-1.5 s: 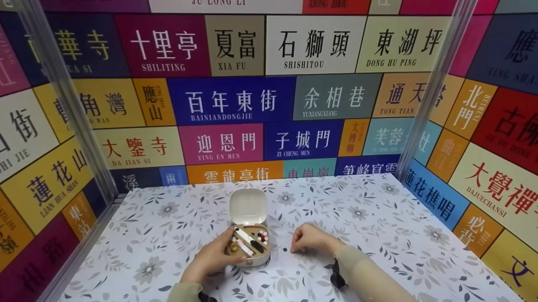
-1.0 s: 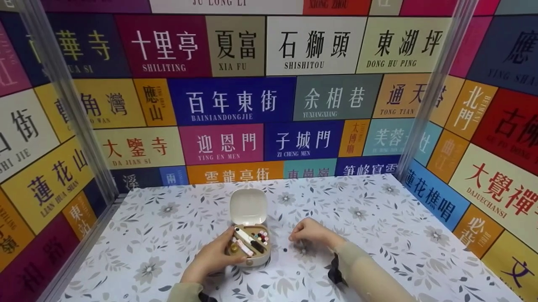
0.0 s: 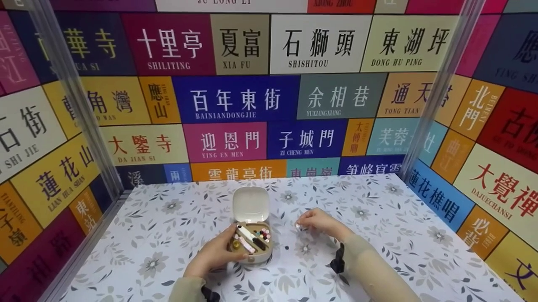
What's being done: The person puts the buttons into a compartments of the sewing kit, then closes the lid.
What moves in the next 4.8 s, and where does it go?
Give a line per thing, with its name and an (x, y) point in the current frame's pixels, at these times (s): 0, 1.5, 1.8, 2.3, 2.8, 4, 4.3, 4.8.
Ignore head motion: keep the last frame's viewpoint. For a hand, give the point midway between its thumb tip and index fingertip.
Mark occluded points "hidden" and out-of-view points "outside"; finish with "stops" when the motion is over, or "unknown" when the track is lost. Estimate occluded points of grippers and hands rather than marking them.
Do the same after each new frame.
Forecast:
small white button: (298, 226) (292, 225) (288, 225) (278, 225) (270, 226) (261, 227) stops
right hand: (304, 219) (298, 219) (294, 220) (284, 219) (276, 220) (266, 222) stops

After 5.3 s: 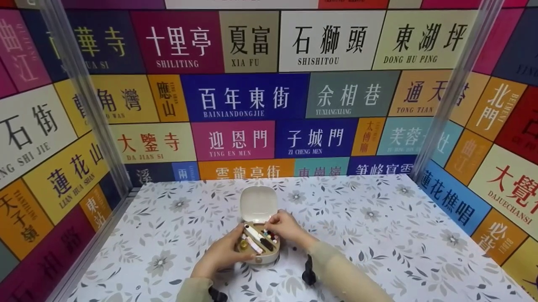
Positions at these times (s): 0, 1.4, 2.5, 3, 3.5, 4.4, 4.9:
right hand: (271, 223) (300, 228) (300, 242) (300, 243) (302, 243) stops

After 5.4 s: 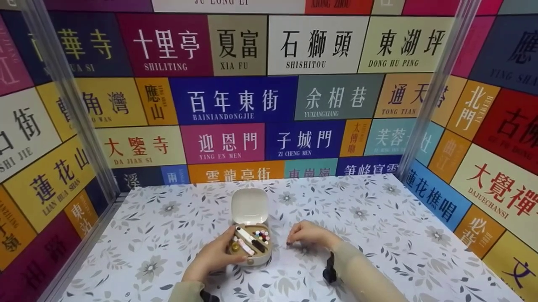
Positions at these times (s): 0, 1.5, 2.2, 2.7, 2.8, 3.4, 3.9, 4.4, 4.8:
small black button: (288, 245) (277, 230) (268, 225) (264, 225) (263, 226) (260, 229) hidden hidden hidden
right hand: (294, 237) (284, 224) (275, 220) (270, 221) (269, 222) (266, 222) (266, 222) (274, 220) (277, 228)

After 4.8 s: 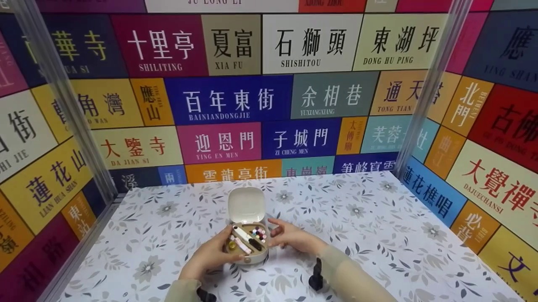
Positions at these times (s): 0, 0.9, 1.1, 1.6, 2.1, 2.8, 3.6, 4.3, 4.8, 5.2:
left hand: (244, 235) (237, 203) (238, 193) unknown
right hand: (274, 227) (265, 232) stops

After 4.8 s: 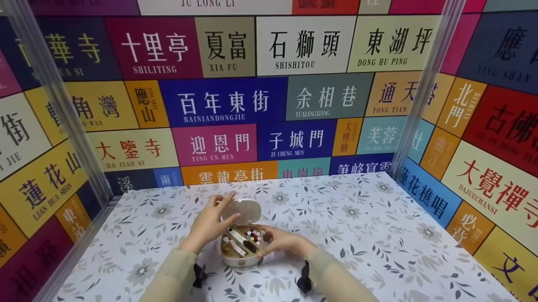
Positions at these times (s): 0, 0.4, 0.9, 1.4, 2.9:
cream sewing kit with hinged lid: (241, 234) (242, 236) (242, 238) (244, 239) (247, 244)
left hand: (244, 199) (246, 204) (249, 207) (251, 210) (253, 232)

